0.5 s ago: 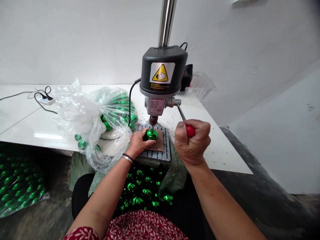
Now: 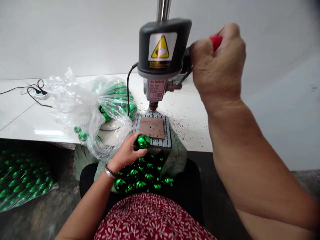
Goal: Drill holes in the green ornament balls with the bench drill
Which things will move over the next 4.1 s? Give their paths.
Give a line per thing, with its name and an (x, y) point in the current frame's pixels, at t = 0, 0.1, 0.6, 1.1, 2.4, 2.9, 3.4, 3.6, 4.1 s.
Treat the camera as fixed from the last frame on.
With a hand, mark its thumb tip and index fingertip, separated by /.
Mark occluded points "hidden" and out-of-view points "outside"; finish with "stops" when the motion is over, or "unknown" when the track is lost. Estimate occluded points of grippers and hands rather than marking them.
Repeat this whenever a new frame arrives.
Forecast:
drill feed lever with red knob: (214, 43) (215, 43) (215, 41) (210, 29) (185, 77) (185, 77) (185, 77) (185, 77) hidden
green ornament ball: (143, 141) (136, 149) hidden hidden hidden hidden hidden hidden hidden
green woven sack holding balls: (142, 172) (142, 172) (140, 169) (139, 168) (138, 168) (136, 170) (137, 165) (139, 168) (140, 167)
left hand: (143, 149)/(143, 135) (135, 156)/(137, 141) (169, 181)/(162, 171) (172, 182)/(166, 173) (130, 191)/(127, 194) (130, 195)/(127, 195) (145, 181)/(144, 178) (134, 156)/(137, 156) (130, 195)/(131, 196)
right hand: (201, 41)/(211, 49) (204, 41)/(214, 48) (203, 40)/(211, 45) (200, 26)/(202, 37) (157, 191)/(152, 178) (149, 168)/(152, 162) (136, 184)/(138, 178) (137, 165)/(140, 162) (154, 189)/(155, 181)

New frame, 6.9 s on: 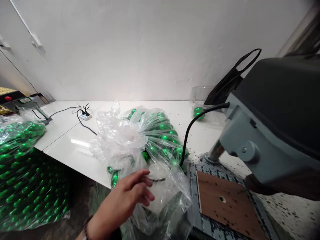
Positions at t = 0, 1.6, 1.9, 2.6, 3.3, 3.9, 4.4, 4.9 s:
green ornament ball: hidden hidden hidden hidden hidden (161, 181) outside outside
clear plastic bag of green balls: (141, 152) (132, 157) (133, 160) (133, 144) (132, 148) (139, 147) stops
left hand: (144, 184)/(148, 174) (136, 226)/(150, 220) (133, 217)/(112, 194) (119, 178)/(124, 170) (137, 166)/(144, 156) (171, 192)/(163, 172) outside/(218, 216) outside/(234, 223)

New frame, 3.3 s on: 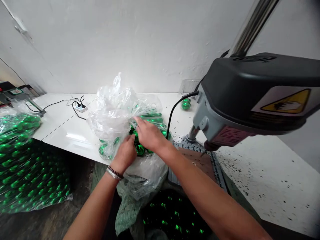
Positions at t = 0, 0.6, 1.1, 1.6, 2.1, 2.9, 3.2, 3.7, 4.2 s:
green ornament ball: hidden (150, 152) (208, 193) (202, 189) (189, 159) (196, 159) (199, 160) stops
left hand: (132, 144)/(138, 138) (157, 157)/(152, 146) (203, 198)/(189, 172) (207, 196)/(199, 175) (197, 161)/(191, 157) (201, 165)/(194, 155) (203, 170)/(198, 154) (203, 171)/(200, 155) (202, 171)/(198, 155)
right hand: (137, 130)/(132, 122) (158, 169)/(155, 152) (198, 195)/(207, 178) (205, 202)/(200, 176) (212, 168)/(204, 156) (218, 170)/(207, 163) (210, 168)/(197, 152) (251, 157)/(239, 149) unknown

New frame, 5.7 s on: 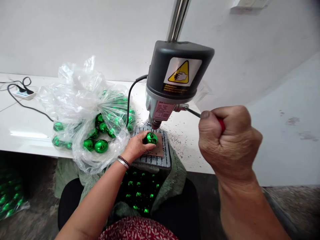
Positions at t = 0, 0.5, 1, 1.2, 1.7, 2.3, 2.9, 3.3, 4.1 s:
drill feed lever with red knob: (219, 125) (202, 140) (237, 87) (236, 86) (240, 87) (235, 87) stops
green ornament ball: (151, 139) (151, 139) (149, 142) (145, 162) hidden hidden hidden hidden hidden
green ornament ball: (102, 146) (102, 146) (102, 146) (102, 146) (106, 146) (138, 148) (144, 136) (146, 136) (147, 135)
left hand: (153, 145)/(151, 132) (154, 146)/(153, 134) (152, 150)/(151, 139) (144, 170)/(145, 149) (108, 150)/(107, 139) (139, 152)/(132, 139) (148, 139)/(144, 132) (149, 141)/(146, 131) (151, 137)/(147, 128)
right hand: (205, 113)/(208, 122) (192, 133)/(193, 135) (225, 73)/(216, 87) (223, 76)/(214, 86) (222, 79)/(215, 93) (224, 75)/(217, 88) (222, 76)/(234, 84) (226, 76)/(238, 84) (226, 76)/(240, 84)

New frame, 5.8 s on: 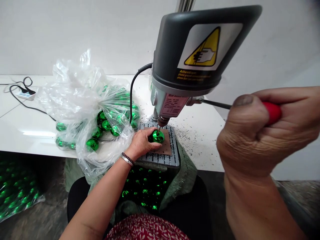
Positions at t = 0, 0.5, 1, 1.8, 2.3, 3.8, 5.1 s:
drill feed lever with red knob: (270, 113) (257, 125) (231, 139) (282, 80) (285, 80) (267, 29) (289, 55)
green ornament ball: (158, 137) (158, 137) (157, 136) (147, 179) hidden hidden hidden
green ornament ball: hidden hidden hidden hidden (113, 126) (151, 133) (156, 136)
left hand: (160, 145)/(158, 129) (160, 145)/(158, 130) (160, 145)/(158, 131) (142, 167)/(140, 145) (114, 135)/(118, 126) (155, 135)/(151, 130) (160, 143)/(156, 130)
right hand: (249, 103)/(249, 114) (235, 116)/(233, 120) (210, 131)/(211, 134) (255, 69)/(244, 77) (263, 65)/(246, 80) (250, 20)/(270, 32) (262, 45)/(278, 59)

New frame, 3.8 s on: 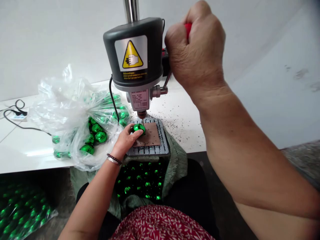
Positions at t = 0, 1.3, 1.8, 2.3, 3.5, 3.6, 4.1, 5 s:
drill feed lever with red knob: (187, 31) (195, 50) (195, 91) (191, 106) (194, 47) (195, 48) (198, 48) (194, 47)
green ornament ball: (139, 129) (145, 131) (146, 131) (146, 131) (141, 146) (140, 159) hidden hidden
green ornament ball: (101, 137) (101, 137) (101, 137) (101, 137) (101, 137) (101, 137) (101, 136) (132, 131)
left hand: (142, 131)/(139, 126) (149, 136)/(144, 125) (149, 136)/(144, 125) (149, 136)/(145, 126) (144, 156)/(143, 140) (138, 165)/(137, 144) (101, 139)/(105, 133) (137, 133)/(134, 128)
right hand: (175, 26)/(187, 33) (180, 45)/(189, 54) (179, 85)/(179, 92) (178, 101)/(179, 103) (182, 42)/(181, 54) (181, 44)/(180, 56) (182, 48)/(182, 56) (177, 45)/(186, 49)

